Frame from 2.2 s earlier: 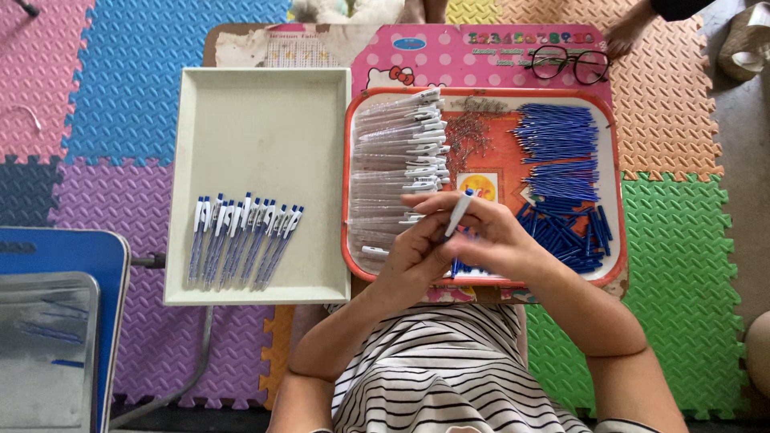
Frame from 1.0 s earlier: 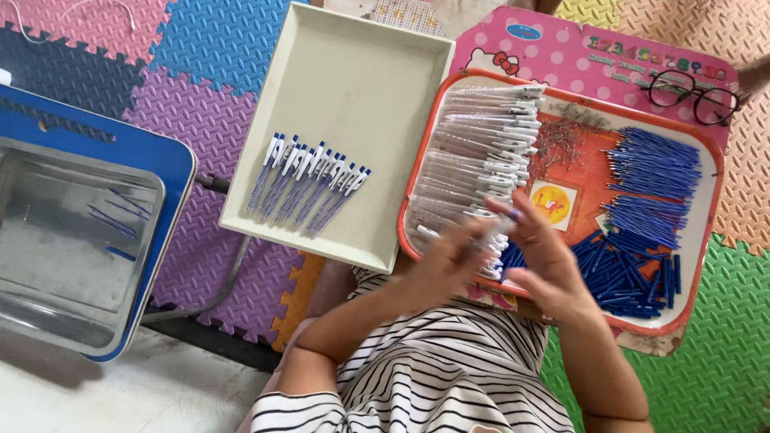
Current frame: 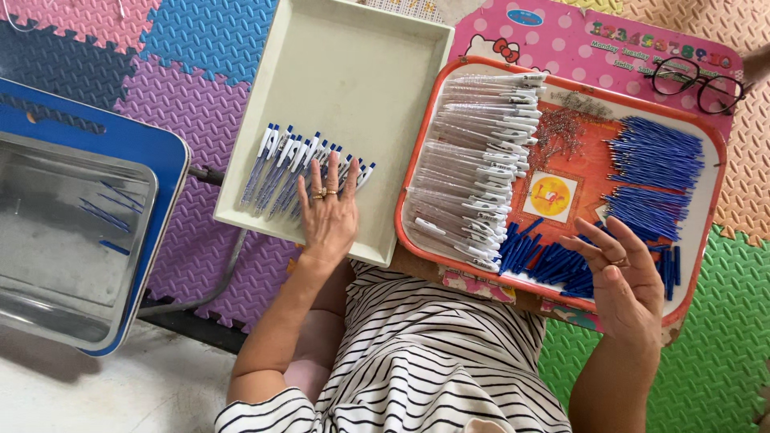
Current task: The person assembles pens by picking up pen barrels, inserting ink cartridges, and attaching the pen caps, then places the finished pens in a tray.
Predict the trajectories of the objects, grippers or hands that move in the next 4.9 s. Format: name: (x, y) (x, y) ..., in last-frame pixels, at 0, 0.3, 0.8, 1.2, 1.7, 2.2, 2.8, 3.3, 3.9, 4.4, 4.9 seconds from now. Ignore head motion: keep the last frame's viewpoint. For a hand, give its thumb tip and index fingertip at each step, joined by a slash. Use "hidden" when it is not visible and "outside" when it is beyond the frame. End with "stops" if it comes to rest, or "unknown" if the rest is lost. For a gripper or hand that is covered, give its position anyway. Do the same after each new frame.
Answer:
clear pen with white clip and blue button: (355, 189) (357, 205) stops
left hand: (352, 200)/(352, 160) (358, 188)/(326, 147) (357, 193)/(321, 150) (371, 183)/(353, 143) (437, 143)/(457, 119) (396, 160)/(393, 120) (365, 179)/(356, 136) (447, 145)/(460, 117) (542, 130)/(555, 127) (561, 150)/(567, 152) (570, 141)/(574, 137)
right hand: (611, 267)/(612, 223) (621, 269)/(622, 224) (623, 269)/(622, 226) (621, 272)/(621, 229) (650, 281)/(655, 240) (648, 288)/(654, 247) (641, 288)/(645, 246) (654, 291)/(656, 249) (658, 293)/(662, 253) (657, 209)/(662, 193) (656, 203)/(659, 205)

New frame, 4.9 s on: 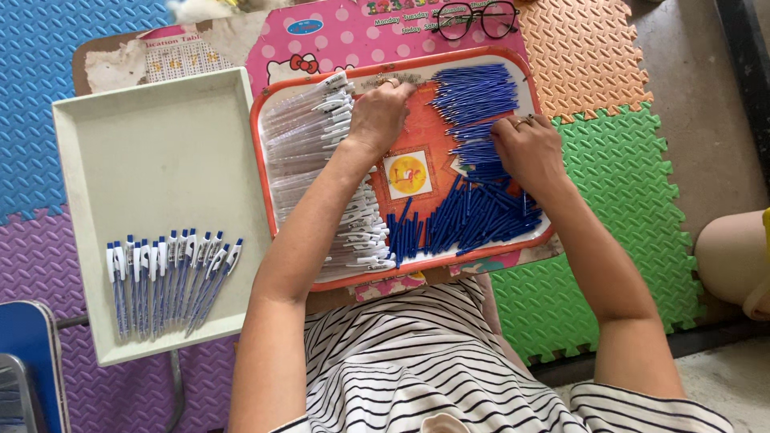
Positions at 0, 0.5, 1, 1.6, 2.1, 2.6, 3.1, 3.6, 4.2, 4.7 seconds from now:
thin blue ink refill: hidden hidden (500, 155) (497, 177) (507, 199) (464, 199) (536, 193) (501, 201) (458, 226) (384, 221)
small metal spring: hidden hidden (396, 94) (392, 126) (419, 204) (427, 216) (447, 213) (462, 211) (407, 236) hidden
left hand: (406, 111)/(406, 107) (401, 117)/(405, 117) (399, 97)/(403, 90) (385, 140)/(391, 116) (408, 211)/(408, 189) (429, 226)/(423, 206) (321, 190)/(327, 171) (340, 208)/(343, 198) (367, 259)/(378, 241) (362, 259)/(357, 233)
right hand: (495, 132)/(498, 133) (502, 144)/(504, 141) (499, 153)/(500, 146) (487, 185)/(483, 171) (515, 202)/(512, 197) (471, 196)/(463, 191) (543, 196)/(538, 182) (514, 200)/(508, 191) (457, 228)/(454, 222) (388, 226)/(389, 200)

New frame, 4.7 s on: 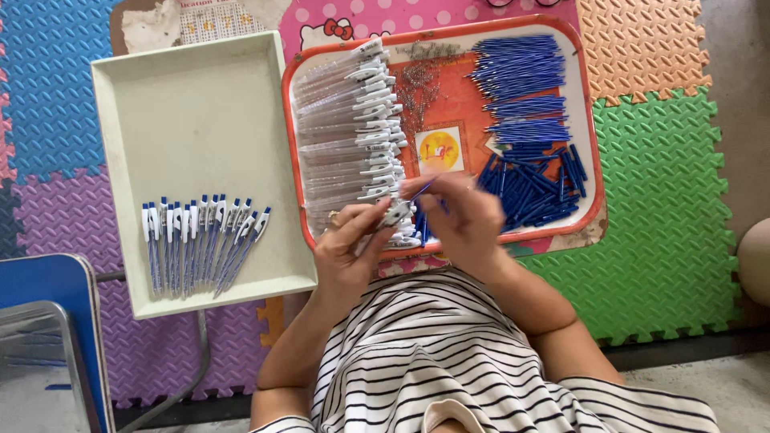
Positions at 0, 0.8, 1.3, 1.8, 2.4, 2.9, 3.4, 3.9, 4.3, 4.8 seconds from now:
clear pen barrel with white clip: (385, 221) (327, 247) (339, 249) (330, 250) (331, 250) (376, 220) (382, 211) (388, 231) (407, 245) (421, 236)
blue plastic pen plunger cap: hidden hidden hidden hidden hidden (439, 209) (453, 202) (446, 213) (464, 194) (458, 192)
left hand: (391, 232)/(388, 204) (322, 248)/(295, 217) (338, 250)/(319, 219) (329, 252)/(311, 221) (331, 250)/(315, 220) (397, 230)/(390, 190) (414, 217)/(416, 203) (427, 228)/(423, 217) (433, 241)/(441, 212) (438, 245)/(458, 225)
right hand: (421, 199)/(424, 170) (435, 182)/(432, 182) (447, 173)/(447, 169) (428, 185)/(424, 164) (433, 220)/(437, 214) (445, 224)/(445, 197) (442, 216)/(443, 189) (457, 211)/(451, 197) (478, 188)/(472, 174) (456, 192)/(452, 180)

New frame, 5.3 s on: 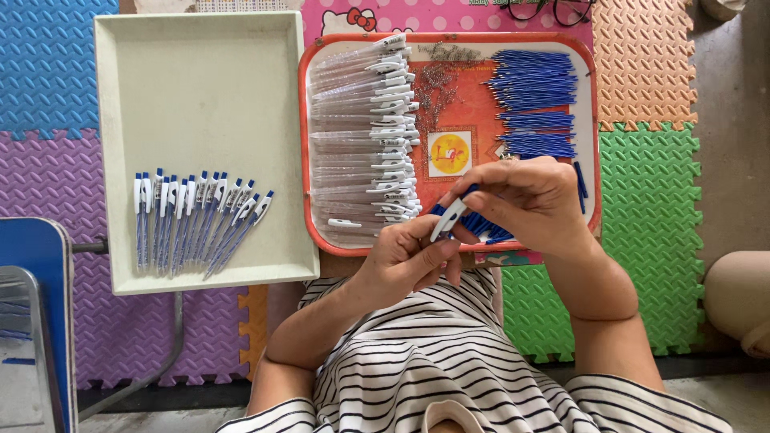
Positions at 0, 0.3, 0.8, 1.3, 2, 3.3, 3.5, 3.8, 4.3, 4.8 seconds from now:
clear pen barrel with white clip: (439, 231) (439, 242) (445, 238) (445, 228) (433, 208) (426, 197) (416, 197) (411, 188) (269, 205) (253, 212)
blue plastic pen plunger cap: (468, 192) (471, 190) (471, 191) (460, 181) (445, 168) (430, 161) (428, 159) (425, 153) (292, 173) (272, 182)
left hand: (451, 245)/(470, 239) (453, 260)/(473, 235) (456, 257)/(476, 237) (456, 245)/(473, 228) (444, 224)/(459, 201) (435, 212)/(439, 215) (431, 206)/(439, 200) (419, 207)/(427, 205) (282, 199)/(278, 184) (271, 217)/(273, 190)
right hand: (459, 198)/(455, 188) (471, 195)/(462, 169) (474, 192)/(460, 179) (469, 209)/(453, 174) (476, 180)/(437, 109) (441, 137)/(420, 204) (418, 155)/(415, 194) (384, 202)/(365, 188) (510, 197)/(486, 166) (555, 193)/(537, 166)

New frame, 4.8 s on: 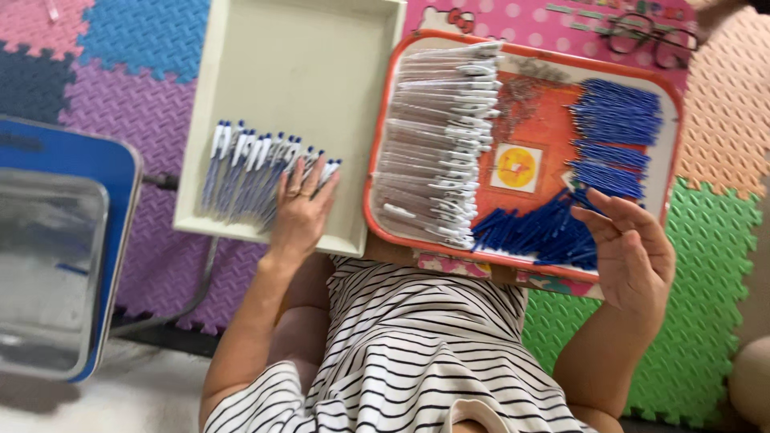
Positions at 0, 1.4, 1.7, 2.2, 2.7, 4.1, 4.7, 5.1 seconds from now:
thin blue ink refill: hidden hidden hidden (632, 158) (664, 220) (530, 242) (592, 240) (578, 240)
small metal spring: hidden hidden hidden hidden (556, 139) (513, 254) (570, 245) (536, 242)
left hand: (331, 195)/(341, 170) (527, 94)/(532, 86) (523, 108)/(526, 95) (533, 111)/(541, 113) (550, 150)/(549, 139) (514, 261)/(520, 242) (431, 212)/(442, 206) (441, 213)/(451, 208)
right hand: (631, 235)/(618, 205) (635, 128)/(634, 125) (629, 142)/(628, 137) (633, 162)/(637, 153) (620, 207)/(622, 195) (544, 241)/(526, 233) (607, 243)/(593, 229) (596, 245)/(574, 232)

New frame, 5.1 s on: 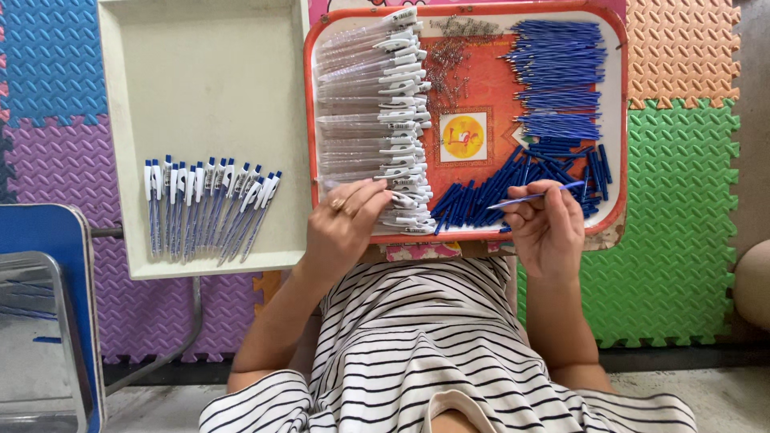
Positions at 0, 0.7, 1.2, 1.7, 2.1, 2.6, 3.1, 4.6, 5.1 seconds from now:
clear pen barrel with white clip: (375, 196) (392, 226) (407, 228) (363, 219) (367, 214) (370, 216) (370, 215) (391, 219) (422, 222)
thin blue ink refill: (537, 195) (505, 211) hidden hidden hidden hidden hidden hidden hidden
small metal spring: (497, 206) (450, 222) hidden hidden hidden hidden hidden hidden hidden
blue plastic pen plunger cap: hidden hidden hidden hidden hidden hidden hidden (455, 225) (490, 186)
left hand: (384, 203)/(393, 195) (414, 230)/(415, 211) (418, 240)/(406, 212) (375, 228)/(355, 210) (377, 224)/(358, 205) (379, 225)/(363, 206) (380, 226)/(363, 204) (426, 226)/(420, 218) (445, 236)/(455, 226)
right hand: (556, 195)/(532, 187) (509, 211)/(485, 205) (429, 214)/(414, 182) (498, 175)/(482, 165) (484, 186)/(490, 193) (488, 185)/(488, 191) (466, 192)/(467, 196) (472, 235)/(465, 217) (518, 184)/(514, 168)

